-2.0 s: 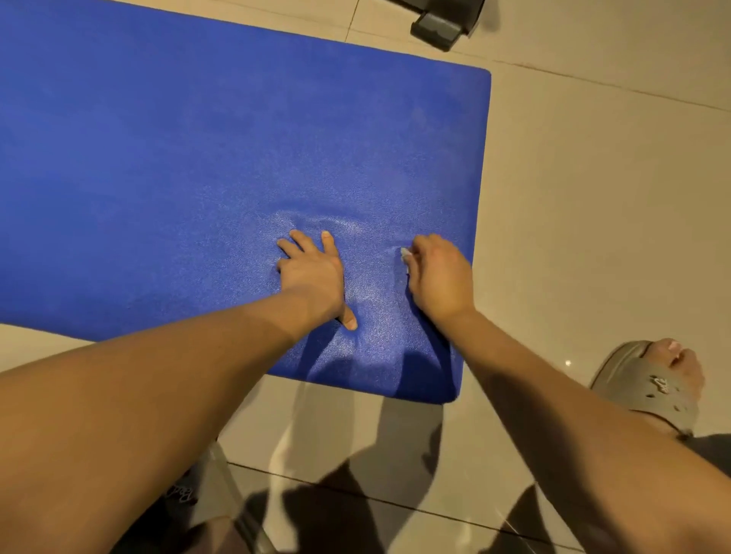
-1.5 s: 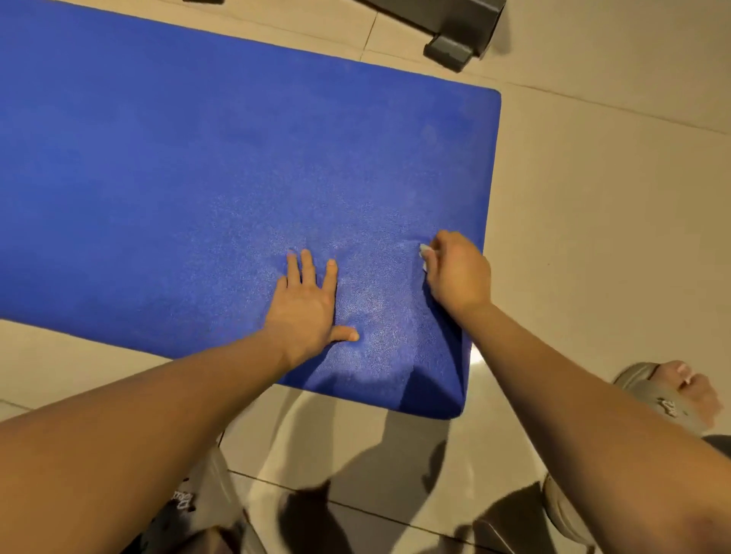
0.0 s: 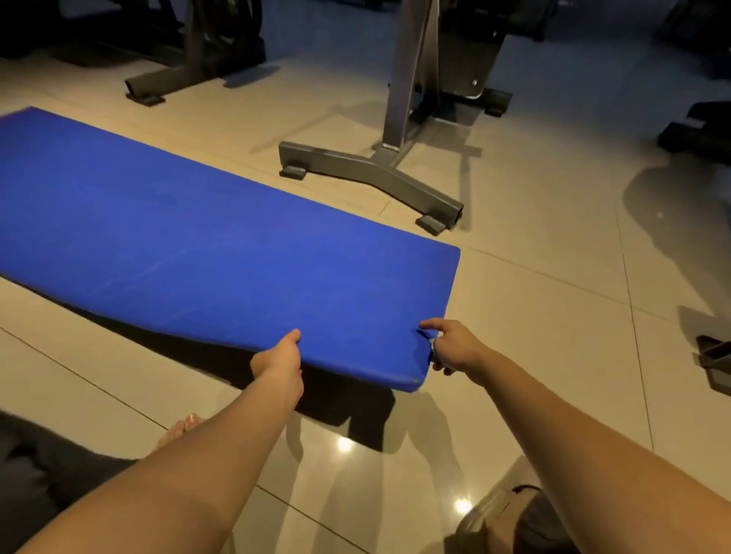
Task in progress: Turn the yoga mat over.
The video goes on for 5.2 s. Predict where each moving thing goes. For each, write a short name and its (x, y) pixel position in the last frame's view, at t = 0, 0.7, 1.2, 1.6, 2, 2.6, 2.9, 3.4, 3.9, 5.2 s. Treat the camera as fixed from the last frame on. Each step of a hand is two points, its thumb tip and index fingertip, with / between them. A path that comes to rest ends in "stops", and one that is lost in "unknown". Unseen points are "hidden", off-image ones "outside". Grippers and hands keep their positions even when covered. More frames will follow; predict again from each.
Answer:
blue yoga mat: (206, 246) (147, 164) (172, 41) (161, 44) (195, 126) (49, 66) outside outside (209, 44) (175, 200)
left hand: (300, 331)/(284, 343) (187, 180)/(159, 195) outside outside outside outside outside outside (309, 211)/(330, 252) (213, 258)/(194, 280)
right hand: (443, 342)/(418, 329) (369, 210)/(399, 193) (324, 57)/(350, 112) (380, 15)/(402, 96) (357, 82)/(376, 131) (341, 161)/(348, 146) (337, 135)/(375, 158) (416, 47)/(403, 72) (410, 11)/(386, 41) (422, 187)/(431, 201)

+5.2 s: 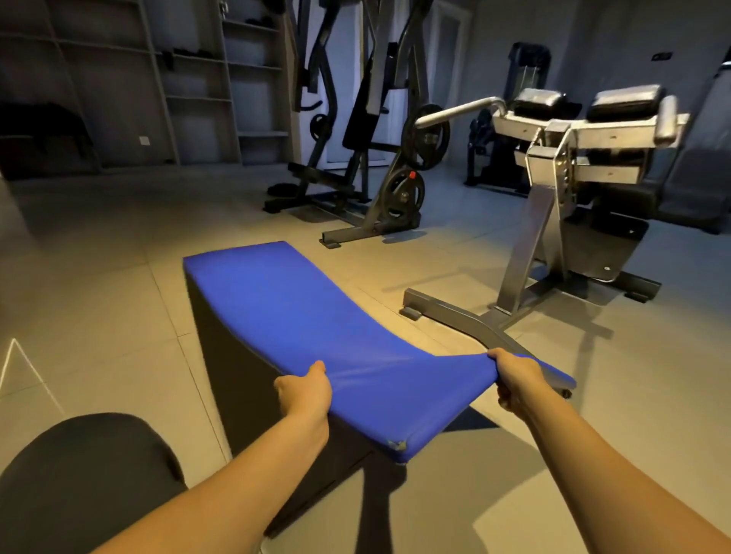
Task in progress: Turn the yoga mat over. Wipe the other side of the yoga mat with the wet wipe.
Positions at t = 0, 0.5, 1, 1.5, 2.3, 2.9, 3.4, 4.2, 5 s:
blue yoga mat: (314, 320) (308, 336) (320, 358) (319, 366) (326, 384) (367, 419) stops
left hand: (319, 364)/(304, 375) (332, 410)/(336, 412) (355, 459)/(352, 486) (360, 509)/(352, 533) outside outside/(380, 506) outside/(382, 505) stops
right hand: (487, 355)/(493, 369) (486, 345)/(482, 354) (501, 448)/(502, 452) (505, 491)/(504, 511) outside outside outside outside outside

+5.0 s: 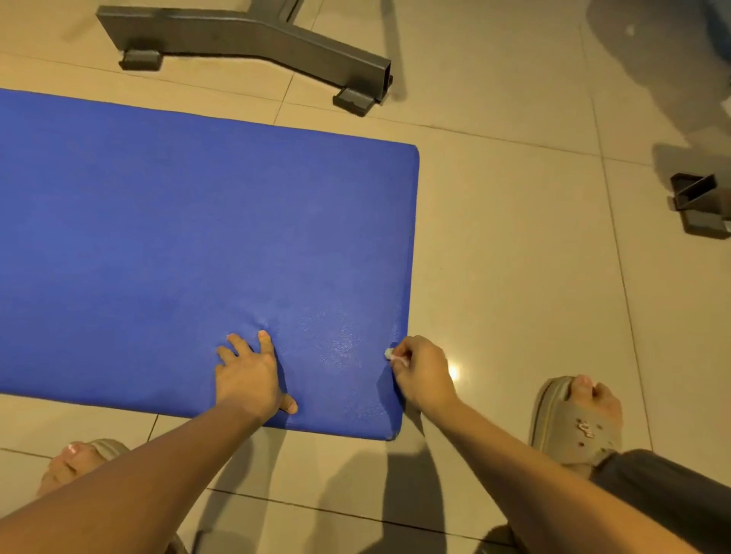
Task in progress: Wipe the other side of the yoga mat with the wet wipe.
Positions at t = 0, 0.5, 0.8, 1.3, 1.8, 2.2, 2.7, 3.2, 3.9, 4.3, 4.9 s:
crumpled white wet wipe: (392, 354) (399, 302) (404, 306) (405, 334) (393, 379) (384, 442) (381, 439) (346, 436) (341, 433) (295, 408) (353, 394)
left hand: (302, 403)/(259, 328) (302, 404)/(260, 328) (302, 405)/(258, 328) (301, 404)/(259, 328) (300, 404)/(257, 328) (301, 405)/(257, 327) (300, 407)/(258, 328) (305, 406)/(262, 332) (273, 401)/(229, 323) stops
right hand: (391, 353)/(394, 363) (413, 289)/(405, 292) (403, 310)/(405, 310) (407, 334)/(407, 334) (395, 378)/(394, 377) (384, 437)/(387, 439) (381, 437)/(378, 439) (356, 432)/(359, 439) (344, 426)/(350, 431) (300, 403)/(305, 406) (356, 394)/(359, 404)

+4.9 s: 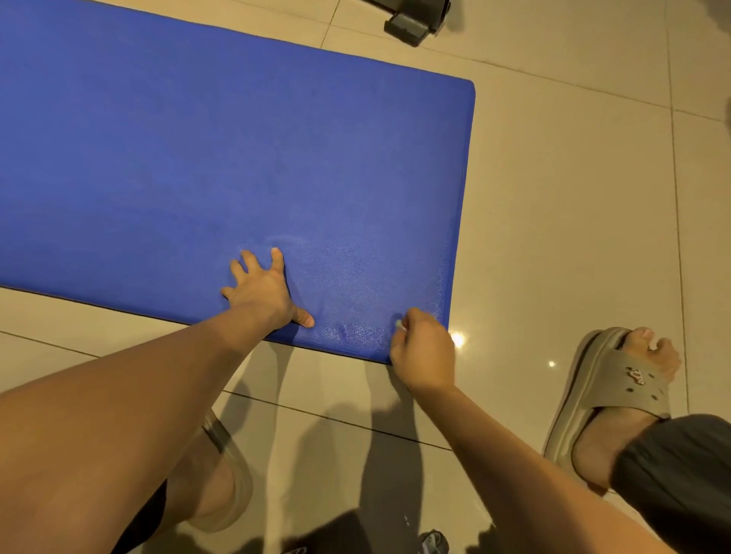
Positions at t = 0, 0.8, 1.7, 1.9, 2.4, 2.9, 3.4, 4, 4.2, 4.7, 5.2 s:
crumpled white wet wipe: (400, 324) (358, 302) (366, 284) (435, 290) (388, 270) (343, 257) (413, 250) (436, 253) (389, 235) (454, 239) (414, 214)
left hand: (320, 324)/(275, 247) (319, 324)/(274, 248) (321, 321)/(270, 248) (320, 322)/(271, 245) (321, 323)/(271, 244) (322, 322)/(270, 245) (319, 323)/(269, 245) (308, 260)/(285, 231) (313, 269)/(302, 182) (315, 273)/(304, 178) (315, 274)/(305, 176)
right hand: (403, 325)/(406, 334) (360, 302)/(363, 308) (370, 278)/(374, 284) (438, 286)/(442, 291) (392, 268)/(393, 273) (348, 255)/(349, 262) (417, 250)/(417, 257) (444, 247)/(444, 256) (390, 233)/(393, 237) (459, 240)/(459, 243) (420, 214)/(422, 219)

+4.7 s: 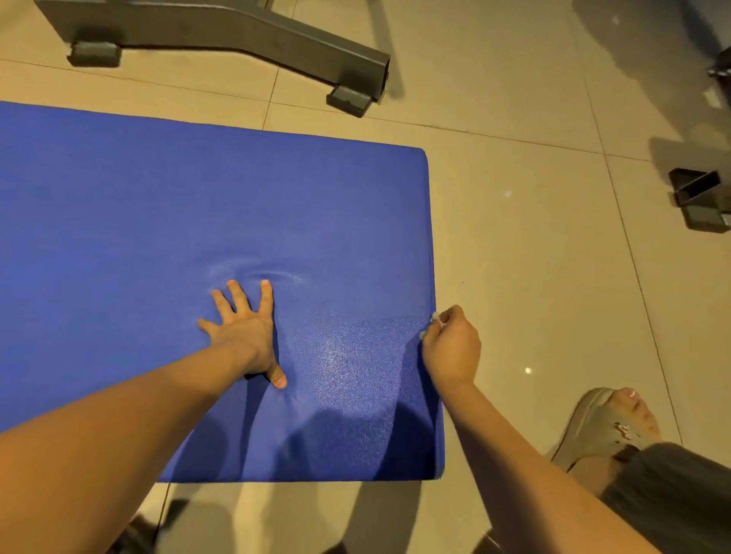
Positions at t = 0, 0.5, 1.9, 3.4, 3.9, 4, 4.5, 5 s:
crumpled white wet wipe: (433, 321) (388, 300) (419, 279) (413, 256) (432, 271) (433, 263) (406, 294) (296, 270)
right hand: (438, 322)/(439, 325) (394, 299)/(396, 304) (425, 281)/(427, 282) (421, 245)/(423, 255) (437, 266)/(436, 269) (436, 258)/(437, 260) (412, 285)/(415, 293) (297, 263)/(299, 275)

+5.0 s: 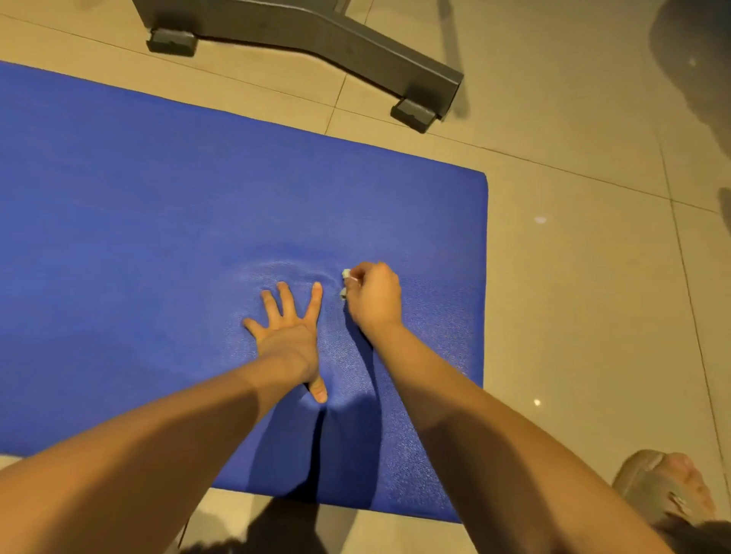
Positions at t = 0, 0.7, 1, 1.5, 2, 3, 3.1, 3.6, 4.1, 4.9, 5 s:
crumpled white wet wipe: (346, 282) (365, 288) (394, 274) (314, 261) (343, 275) (313, 291) (350, 300) (286, 301) (386, 333) (385, 345) (359, 343)
left hand: (326, 397)/(314, 281) (361, 287)/(354, 289) (390, 271)/(383, 268) (311, 255)/(300, 260) (338, 268)/(324, 271) (308, 289)/(303, 300) (343, 303)/(346, 306) (272, 306)/(275, 306) (378, 338)/(380, 333) (367, 359)/(375, 345) (342, 353)/(344, 344)
right hand: (347, 275)/(348, 288) (408, 364)/(447, 285) stops

